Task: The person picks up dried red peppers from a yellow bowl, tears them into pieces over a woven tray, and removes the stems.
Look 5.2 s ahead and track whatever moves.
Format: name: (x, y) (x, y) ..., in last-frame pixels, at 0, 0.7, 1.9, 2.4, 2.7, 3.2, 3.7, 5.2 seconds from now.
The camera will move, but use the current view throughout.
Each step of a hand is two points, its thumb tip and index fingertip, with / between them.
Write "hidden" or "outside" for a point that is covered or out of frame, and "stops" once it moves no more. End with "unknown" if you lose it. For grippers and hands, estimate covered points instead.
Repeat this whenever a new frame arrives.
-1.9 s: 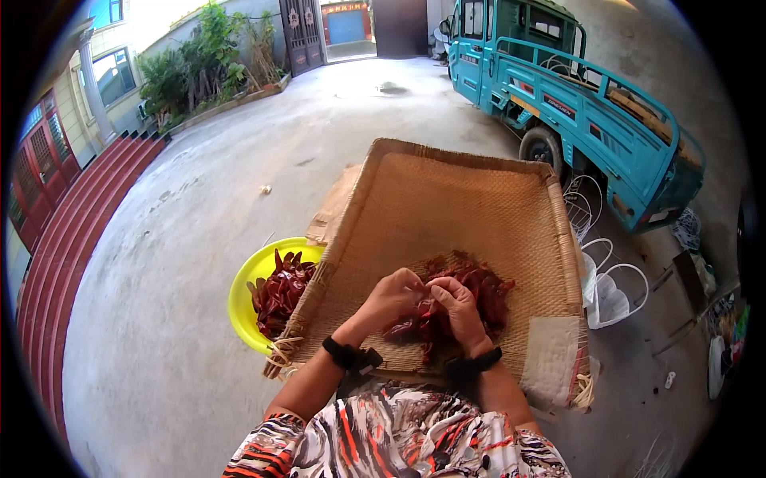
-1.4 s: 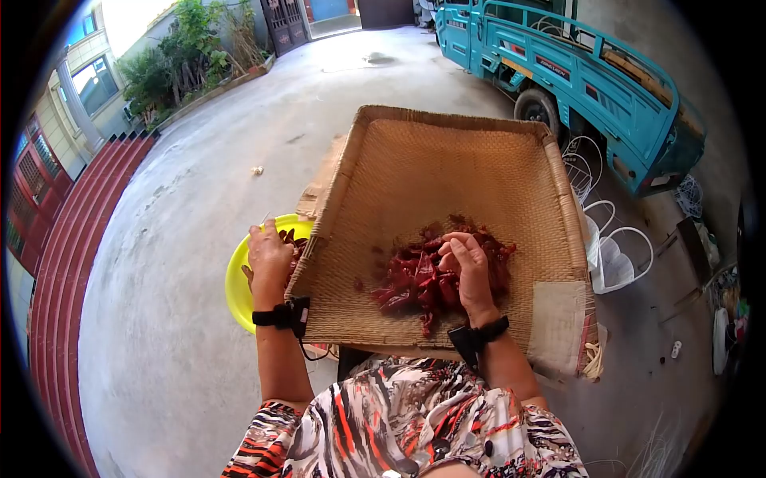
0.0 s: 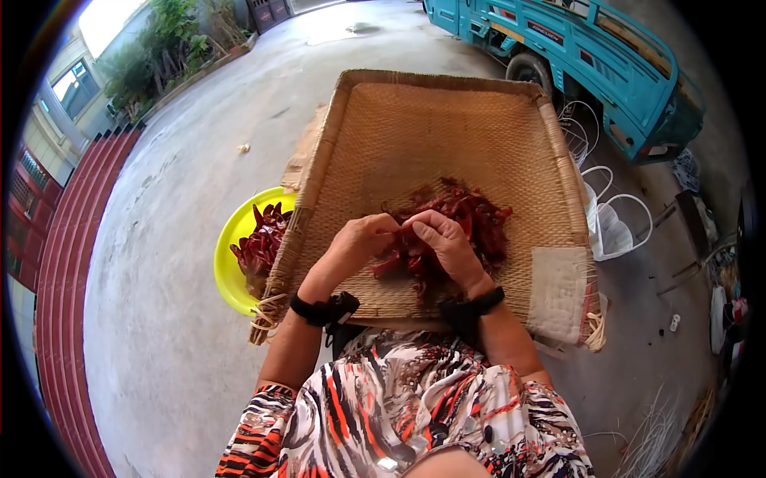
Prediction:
dried red pepper: hidden hidden (396, 231) (406, 225) (357, 203) hidden hidden hidden
left hand: (389, 238)/(394, 233) (339, 224)/(334, 219) (384, 244)/(379, 229) (402, 227)/(397, 230) (348, 198)/(342, 199) (344, 215)/(338, 204) (413, 241)/(409, 230) (391, 241)/(391, 230)
right hand: (416, 225)/(406, 224) (396, 258)/(395, 249) (415, 230)/(414, 217) (407, 238)/(407, 220) (420, 223)/(421, 210) (408, 239)/(406, 229) (413, 224)/(418, 222) (420, 225)/(416, 214)

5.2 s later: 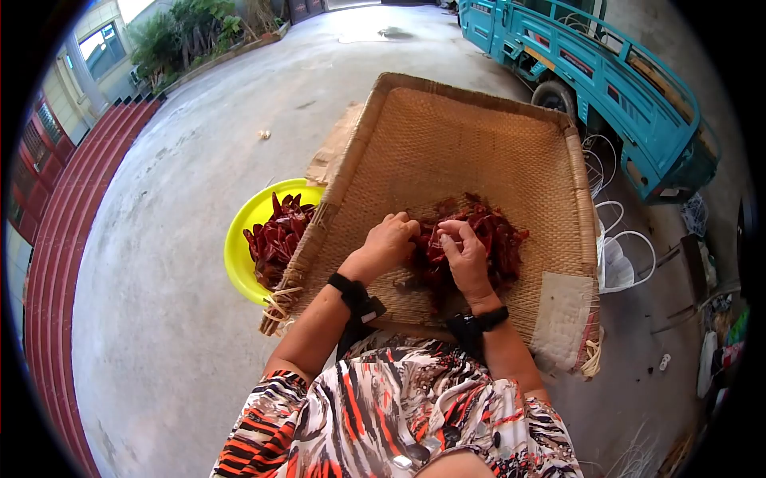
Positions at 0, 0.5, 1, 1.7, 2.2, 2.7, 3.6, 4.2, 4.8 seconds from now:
dried red pepper: (421, 233) (424, 230) (377, 211) hidden hidden hidden hidden hidden hidden
dried red pepper: hidden (444, 243) (446, 228) (444, 239) (323, 197) hidden hidden hidden hidden
dried red pepper: hidden hidden hidden hidden hidden (436, 270) (446, 242) (403, 204) hidden
left hand: (412, 248)/(413, 237) (416, 236)/(416, 235) (371, 208)/(367, 204) (428, 245)/(422, 241) (311, 201)/(308, 199) (382, 234)/(377, 219) (449, 259)/(430, 248) (389, 219)/(384, 212) (380, 226)/(371, 206)
right hand: (445, 236)/(442, 226) (431, 244)/(434, 224) (458, 224)/(454, 215) (445, 233)/(444, 221) (444, 248)/(440, 237) (451, 261)/(444, 257) (465, 233)/(462, 222) (464, 229)/(466, 220) (449, 257)/(455, 249)

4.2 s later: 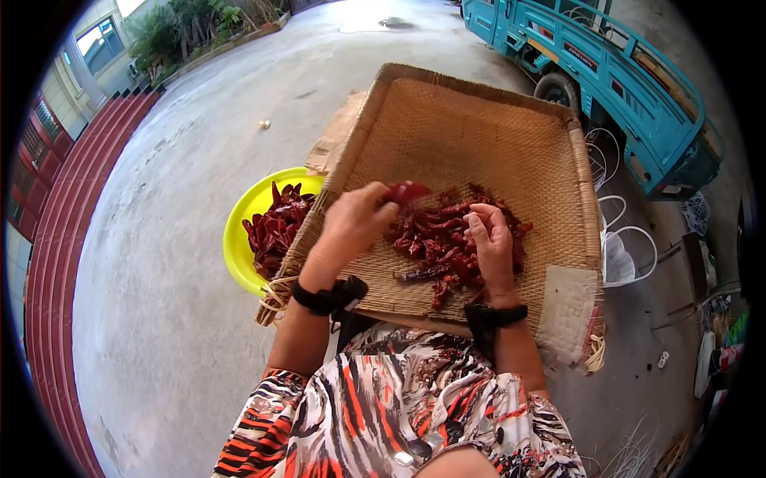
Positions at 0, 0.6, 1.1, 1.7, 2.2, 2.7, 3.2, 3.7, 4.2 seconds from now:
dried red pepper: hidden (455, 250) (439, 237) hidden hidden hidden hidden hidden hidden
dried red pepper: hidden hidden hidden (499, 228) (478, 223) (453, 231) hidden hidden hidden
dried red pepper: hidden hidden hidden hidden hidden hidden (506, 242) (472, 232) (382, 175)
left hand: (393, 207)/(387, 201) (383, 215)/(374, 194) (436, 254)/(434, 239) (308, 198)/(296, 187) (443, 248)/(437, 234) (439, 242)/(434, 233) (294, 196)/(278, 191) (455, 252)/(445, 234) (376, 196)/(367, 190)
right hand: (469, 219)/(471, 209) (454, 248)/(460, 239) (453, 233)/(451, 224) (496, 226)/(505, 220) (486, 222)/(486, 218) (476, 231)/(474, 222) (502, 248)/(514, 233) (477, 234)/(480, 224) (508, 223)/(512, 218)

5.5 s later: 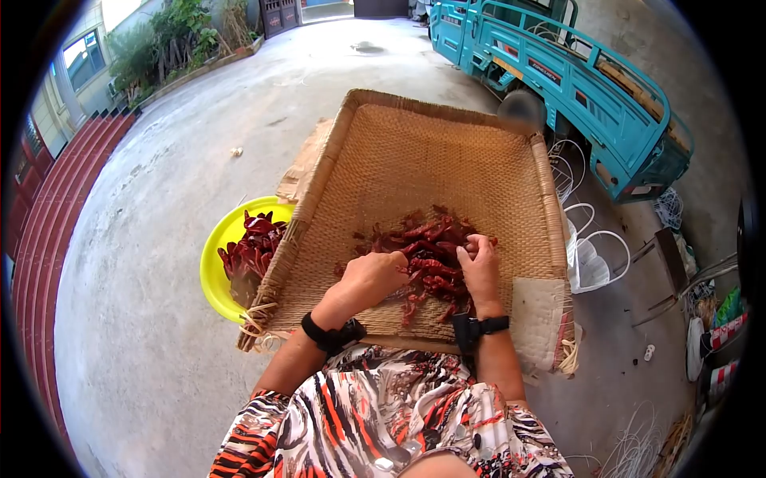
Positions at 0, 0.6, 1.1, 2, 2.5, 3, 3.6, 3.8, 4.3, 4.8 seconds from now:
dried red pepper: hidden (453, 249) (436, 240) (393, 244) hidden hidden hidden hidden hidden hidden
dried red pepper: hidden hidden hidden hidden (404, 279) (423, 253) (363, 222) (275, 214) hidden hidden
dried red pepper: hidden hidden hidden hidden hidden hidden hidden (447, 260) (416, 253) (418, 259)
left hand: (404, 277)/(401, 266) (405, 277)/(401, 268) (411, 260)/(405, 237) (384, 232)/(383, 233) (260, 215)/(245, 208) (410, 267)/(408, 255) (358, 236)/(349, 230) (275, 222)/(265, 222) (399, 256)/(387, 252) (412, 262)/(406, 267)
right hand: (460, 250)/(467, 239) (455, 254)/(465, 239) (446, 252)/(455, 234) (423, 263)/(426, 254) (415, 284)/(404, 275) (422, 258)/(421, 250) (449, 245)/(450, 238) (441, 262)/(445, 255) (434, 254)/(435, 252) (430, 254)/(431, 256)

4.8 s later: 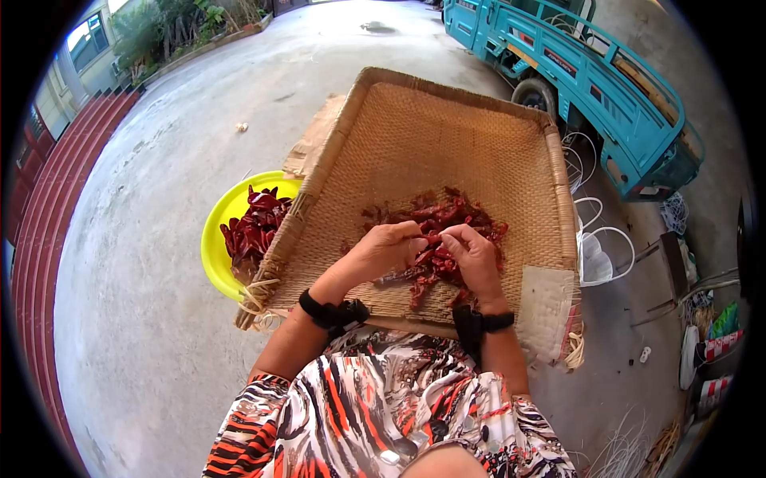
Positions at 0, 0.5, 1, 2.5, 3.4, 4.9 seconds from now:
dried red pepper: (432, 240) (282, 151) hidden hidden hidden hidden
dried red pepper: hidden (447, 253) (439, 243) (258, 176) hidden hidden
left hand: (426, 243)/(419, 248) (268, 174)/(288, 171) (273, 174)/(275, 172) (254, 172)/(251, 171) (385, 257)/(380, 238) (353, 232)/(357, 228)
right hand: (444, 236)/(445, 238) (449, 250)/(457, 249) (445, 246)/(450, 244) (438, 194)/(451, 180) (460, 227)/(469, 221) (424, 258)/(423, 248)

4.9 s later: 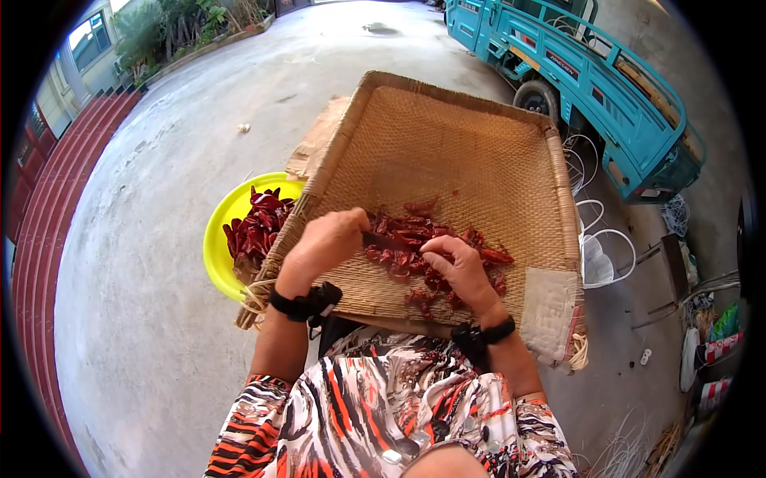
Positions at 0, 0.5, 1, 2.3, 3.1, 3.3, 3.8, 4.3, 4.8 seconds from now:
dried red pepper: hidden hidden hidden (435, 241) (425, 233) (424, 232) (316, 173) hidden hidden
left hand: (357, 233)/(360, 228) (294, 202)/(285, 184) (419, 243)/(415, 236) (425, 246)/(424, 236) (407, 228)/(406, 237) (402, 220)/(407, 230) (319, 186)/(320, 187) (349, 196)/(353, 189) (395, 215)/(394, 213)
right hand: (427, 260)/(427, 250) (448, 244)/(451, 225) (429, 245)/(430, 235) (437, 243)/(432, 235) (446, 236)/(439, 236) (447, 237)/(439, 243) (443, 228)/(439, 226) (422, 219)/(424, 201) (415, 234)/(420, 224)

